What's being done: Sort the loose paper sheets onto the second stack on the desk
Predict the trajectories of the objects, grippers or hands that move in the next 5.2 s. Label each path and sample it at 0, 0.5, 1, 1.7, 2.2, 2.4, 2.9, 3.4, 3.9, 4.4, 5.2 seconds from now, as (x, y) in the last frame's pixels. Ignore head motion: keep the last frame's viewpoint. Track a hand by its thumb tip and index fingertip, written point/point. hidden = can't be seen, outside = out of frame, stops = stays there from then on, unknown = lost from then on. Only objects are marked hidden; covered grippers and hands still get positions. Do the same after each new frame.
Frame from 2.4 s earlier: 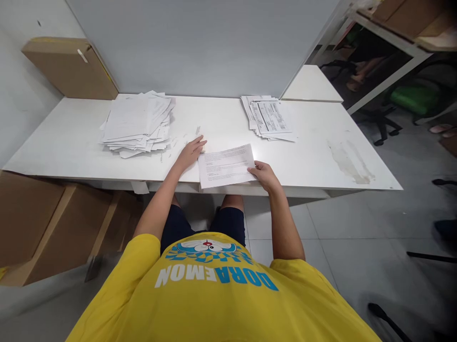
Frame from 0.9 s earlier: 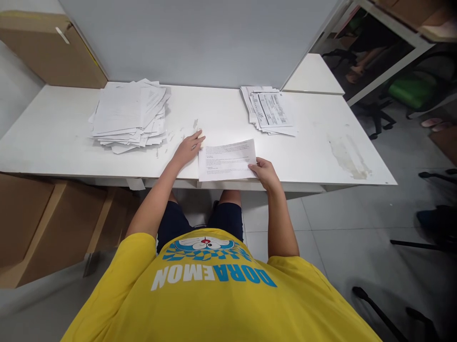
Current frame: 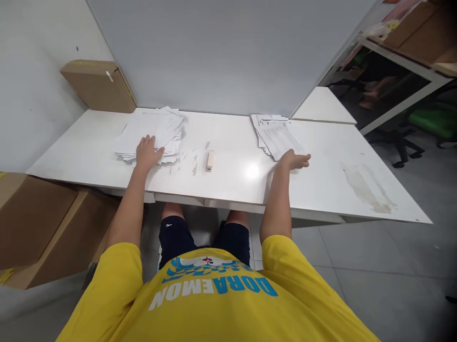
blank white paper sheet: (141, 132) (145, 132) (166, 180) (208, 177) (202, 183) (193, 178) hidden hidden hidden hidden hidden
white paper with printed table: hidden hidden (142, 138) (143, 139) (160, 185) (176, 192) (186, 201) (190, 188) (209, 184) (216, 171) (221, 183)
left hand: (162, 148)/(156, 136) (138, 147)/(142, 150) (134, 166)/(140, 173) (148, 158)/(150, 154) (125, 179)/(130, 178) (150, 189)/(151, 189) (168, 198)/(160, 196) (168, 189)/(152, 175) (187, 171)/(164, 156) (186, 164)/(175, 152) (196, 175)/(194, 166)
right hand: (291, 152)/(305, 152) (264, 167)/(271, 158) (188, 185)/(182, 181) (218, 190)/(220, 184) (207, 193)/(209, 190) (199, 196)/(200, 190) (210, 199)/(202, 197) (219, 192)/(217, 187) (231, 183)/(229, 177) (240, 175)/(238, 172) (243, 185)/(242, 182)

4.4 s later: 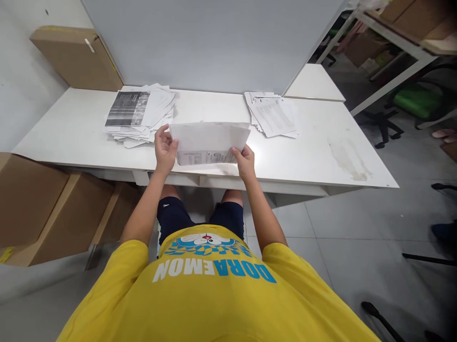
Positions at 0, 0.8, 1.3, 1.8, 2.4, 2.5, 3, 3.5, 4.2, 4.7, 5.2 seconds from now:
white paper with printed table: (208, 144) (214, 158) (223, 161) (226, 164) (225, 163) (225, 162) (225, 161) (227, 161) (285, 123) (271, 120) (270, 118)
paper with dark photo print: (129, 108) (129, 108) (129, 108) (129, 108) (129, 108) (129, 108) (129, 108) (129, 108) (129, 108) (133, 118) (128, 117)
left hand: (178, 140)/(167, 129) (189, 153)/(187, 145) (196, 139)/(202, 131) (199, 144)/(206, 135) (195, 146)/(207, 135) (194, 146)/(207, 135) (198, 148)/(207, 135) (199, 150)/(207, 137) (183, 138)/(186, 123) (153, 133)/(151, 127) (138, 143)/(145, 135)
right hand: (232, 150)/(230, 148) (234, 160)/(233, 159) (241, 162)/(241, 162) (245, 162)/(244, 163) (245, 162)/(245, 163) (245, 162)/(244, 163) (246, 162)/(245, 163) (246, 162)/(246, 161) (291, 139)/(291, 132) (283, 137)/(297, 134) unknown

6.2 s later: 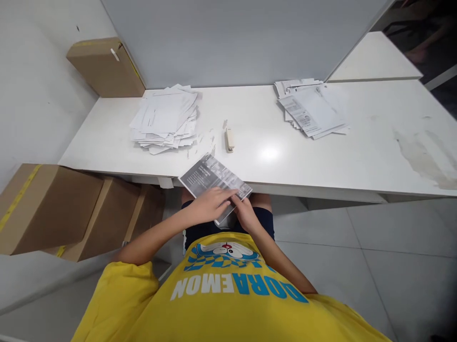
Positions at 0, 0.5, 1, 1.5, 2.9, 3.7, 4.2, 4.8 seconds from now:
paper with dark photo print: (214, 182) (224, 190) (224, 187) (236, 191) hidden hidden hidden hidden
white paper with small heading: (159, 114) (157, 113) (177, 162) (213, 186) (262, 172) (263, 166) (254, 158) (255, 157)
left hand: (227, 201)/(238, 192) (172, 131)/(167, 130) (157, 170)/(160, 167) (198, 196)/(203, 196) (221, 173)/(207, 153) (217, 146)/(225, 137) (218, 146)/(233, 138) (219, 147)/(234, 139)
right hand: (230, 193)/(225, 190) (243, 191)/(237, 190) (243, 190)/(239, 188) (247, 187)/(243, 185) (275, 171)/(271, 171) (282, 172)/(280, 171) (274, 162)/(272, 160) (275, 162)/(274, 161)

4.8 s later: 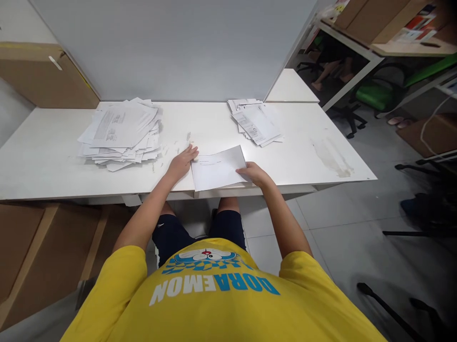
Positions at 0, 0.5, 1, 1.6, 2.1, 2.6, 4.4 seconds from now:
white paper with small heading: (218, 169) (248, 166) (265, 123) (254, 113) (251, 109) (251, 114) (257, 120)
white sheet with small text blocks: (118, 126) (118, 126) (118, 126) (118, 126) (118, 126) (118, 126) (205, 157)
left hand: (186, 162)/(200, 153) (186, 161)/(199, 151) (187, 162)/(198, 152) (186, 159)/(197, 151) (186, 158)/(198, 152) (188, 159)/(198, 150) (135, 148)/(136, 154)
right hand: (236, 172)/(236, 171) (262, 173)/(261, 171) (267, 136)/(281, 134) (238, 127)/(254, 121) (234, 118)/(251, 112) (234, 121)/(242, 116) (206, 170)/(208, 164)

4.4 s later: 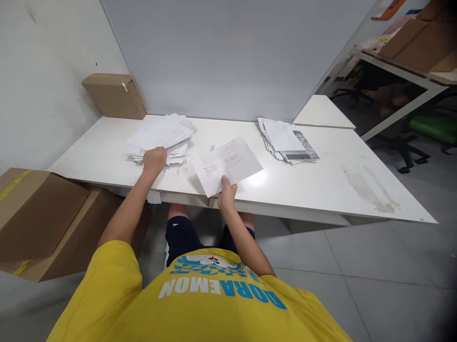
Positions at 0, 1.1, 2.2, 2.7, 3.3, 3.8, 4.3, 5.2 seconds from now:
white sheet with small text blocks: (226, 165) (214, 152) (220, 141) (215, 163) hidden hidden hidden hidden
white paper with text paragraphs: hidden (150, 139) (153, 136) (184, 176) (216, 178) (225, 172) (237, 182) (238, 185)
left hand: (168, 150)/(168, 154) (163, 193)/(164, 192) (151, 143)/(154, 143) (191, 199)/(200, 198) (188, 184)/(180, 170) (198, 171)/(194, 166) (214, 176)/(214, 170) (216, 154)/(217, 147)
right hand: (225, 176)/(228, 171) (204, 167)/(208, 161) (216, 150)/(217, 142) (217, 183)/(194, 173) (215, 195)/(211, 182) (252, 182)/(251, 181) (254, 185)/(255, 182) (254, 188)/(255, 179)

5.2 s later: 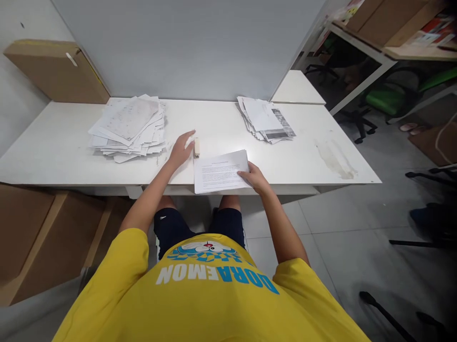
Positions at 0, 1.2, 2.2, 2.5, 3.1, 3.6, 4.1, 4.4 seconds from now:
white paper with text paragraphs: (221, 172) (220, 168) (221, 165) (238, 161) (273, 116) (270, 125) stops
sheet with faint gray drawing: (127, 119) (127, 119) (127, 119) (127, 119) (127, 119) (135, 126) (171, 160) (174, 156)
left hand: (195, 141)/(196, 133) (199, 146)/(202, 138) (201, 150)/(204, 147) (199, 146)/(202, 141) (184, 146)/(192, 145) (136, 145)/(132, 138) (171, 182)/(176, 178) (174, 187)/(169, 175)
right hand: (237, 173)/(237, 164) (237, 168)/(237, 161) (238, 167)/(236, 160) (256, 161)/(256, 153) (273, 116)/(277, 110) (278, 159)/(282, 154) (186, 173)/(179, 171) (183, 167)/(182, 162)

